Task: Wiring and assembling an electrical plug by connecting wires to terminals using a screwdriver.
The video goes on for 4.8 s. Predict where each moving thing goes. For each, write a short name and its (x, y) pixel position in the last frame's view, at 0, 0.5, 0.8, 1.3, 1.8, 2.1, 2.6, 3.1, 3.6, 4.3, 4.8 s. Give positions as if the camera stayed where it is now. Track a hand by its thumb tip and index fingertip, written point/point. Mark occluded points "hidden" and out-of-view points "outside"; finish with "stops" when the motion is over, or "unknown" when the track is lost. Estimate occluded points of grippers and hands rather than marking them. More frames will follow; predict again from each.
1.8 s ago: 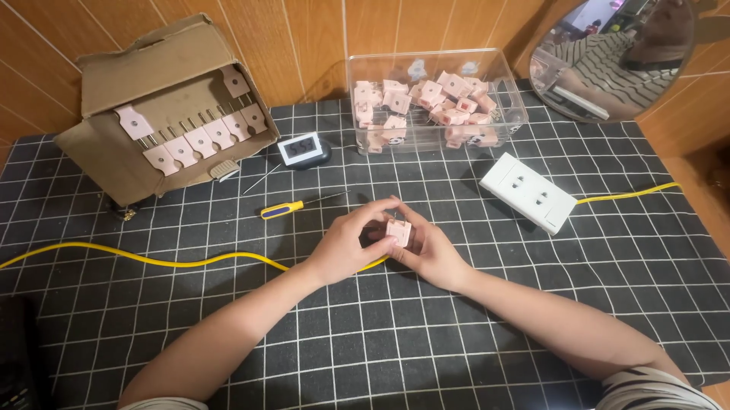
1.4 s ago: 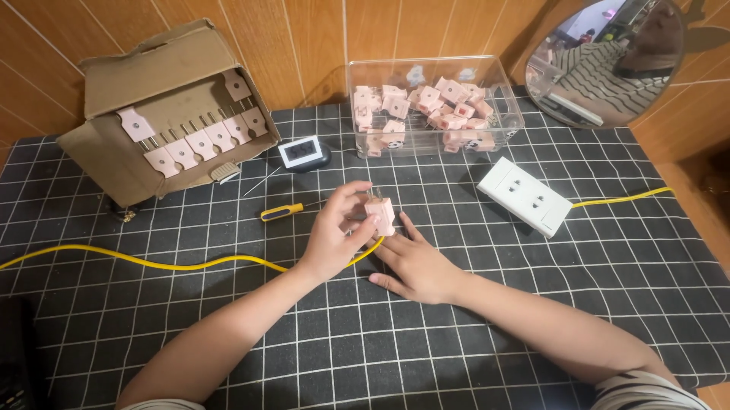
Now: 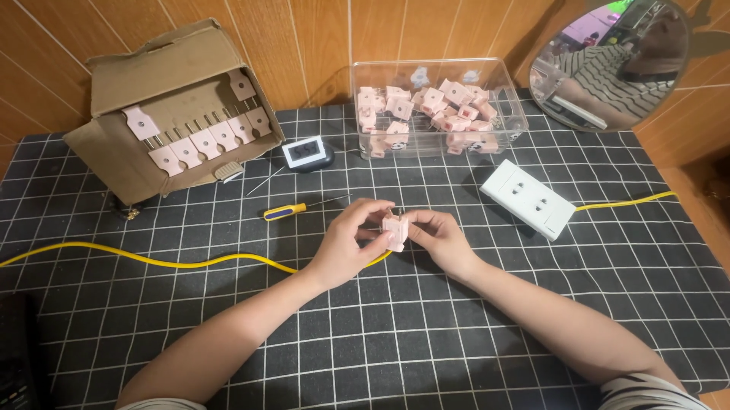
pink plug with yellow cord: (395, 232) (394, 229) (406, 216) (404, 214) (405, 213) (404, 213) (400, 214) (397, 219) stops
yellow-handled screwdriver: (297, 208) (297, 208) (304, 203) (320, 191) (361, 224) (365, 226) (368, 232) (373, 237) (366, 243) stops
left hand: (392, 235)/(393, 206) (390, 238)/(393, 206) (300, 229)/(312, 200) (311, 187)/(315, 184) (364, 233)/(361, 223) (370, 234)/(365, 229) (367, 239)/(374, 236) (369, 248)/(369, 245) (374, 250)/(369, 244) (370, 262)/(369, 259) (377, 255)/(376, 252)
right hand: (398, 222)/(392, 227) (389, 248)/(392, 235) (403, 224)/(404, 221) (401, 221)/(401, 218) (401, 221)/(399, 218) (399, 221)/(398, 216) (394, 227)/(398, 219) (389, 232)/(393, 224) stops

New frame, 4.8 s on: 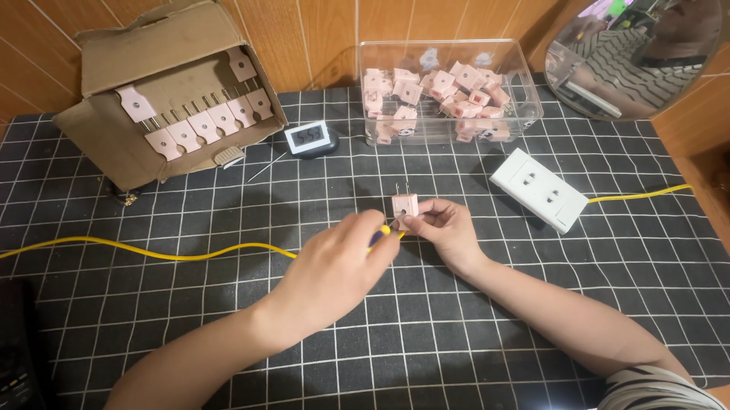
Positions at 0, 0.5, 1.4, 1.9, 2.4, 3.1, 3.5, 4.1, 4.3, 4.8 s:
pink plug with yellow cord: (405, 207) (405, 208) (405, 206) (405, 204) (405, 204) (412, 200) (411, 202) (415, 201) (418, 200) (417, 195)
yellow-handled screwdriver: (382, 232) (377, 226) (379, 222) (370, 217) (364, 216) (380, 205) (362, 209) (343, 203) (365, 209) (333, 185)
left hand: (389, 245)/(387, 241) (386, 239)/(381, 231) (378, 233)/(384, 218) (375, 223)/(361, 216) (364, 223)/(353, 219) (367, 217)/(378, 206) (363, 215)/(368, 205) (360, 203)/(367, 204) (366, 216)/(377, 204) (339, 190)/(343, 180)
right hand: (398, 221)/(403, 212) (397, 220)/(401, 212) (398, 217)/(402, 210) (398, 215)/(402, 209) (399, 214)/(403, 208) (403, 208)/(407, 204) (403, 212)/(410, 206) (407, 217)/(418, 204) (409, 212)/(420, 202) (411, 201)/(413, 189)

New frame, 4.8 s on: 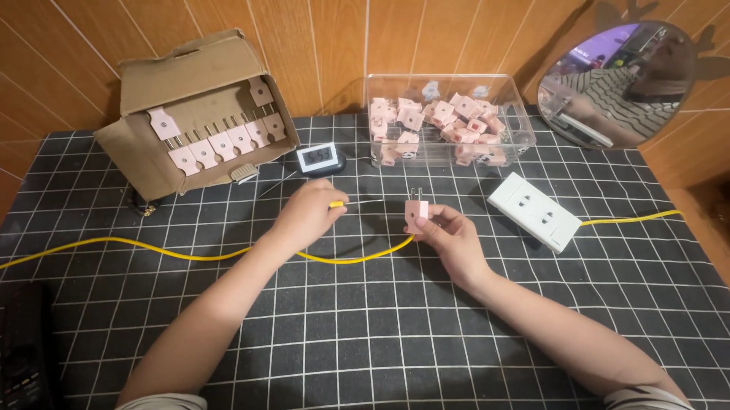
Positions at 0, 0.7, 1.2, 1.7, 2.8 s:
pink plug with yellow cord: (416, 214) (418, 243) (401, 241) (391, 233) (392, 246)
white power strip with yellow cord: (535, 212) (535, 212) (531, 209) (412, 246) (410, 250)
left hand: (343, 209)/(347, 199) (412, 265)/(406, 243) (402, 250)/(398, 234) (399, 241)/(395, 222) (389, 276)/(389, 221)
right hand: (411, 219)/(413, 209) (416, 237)/(405, 237) (517, 227)/(550, 204) (403, 285)/(403, 227) (412, 282)/(420, 208)

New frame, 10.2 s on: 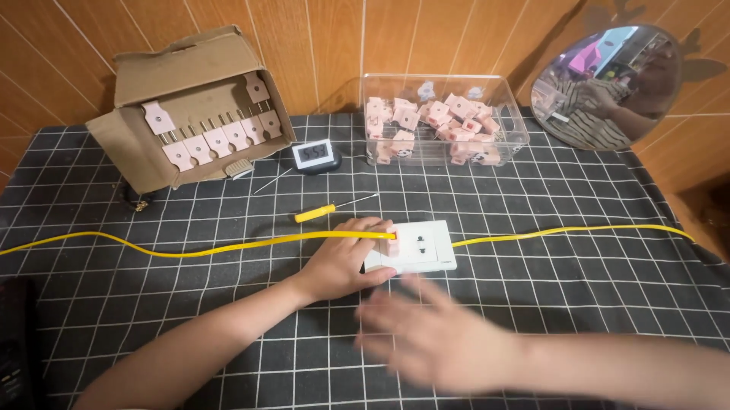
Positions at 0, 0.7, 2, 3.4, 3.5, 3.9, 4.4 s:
right hand: (390, 365)/(365, 343) (422, 271)/(427, 207) (422, 269)/(413, 222) stops

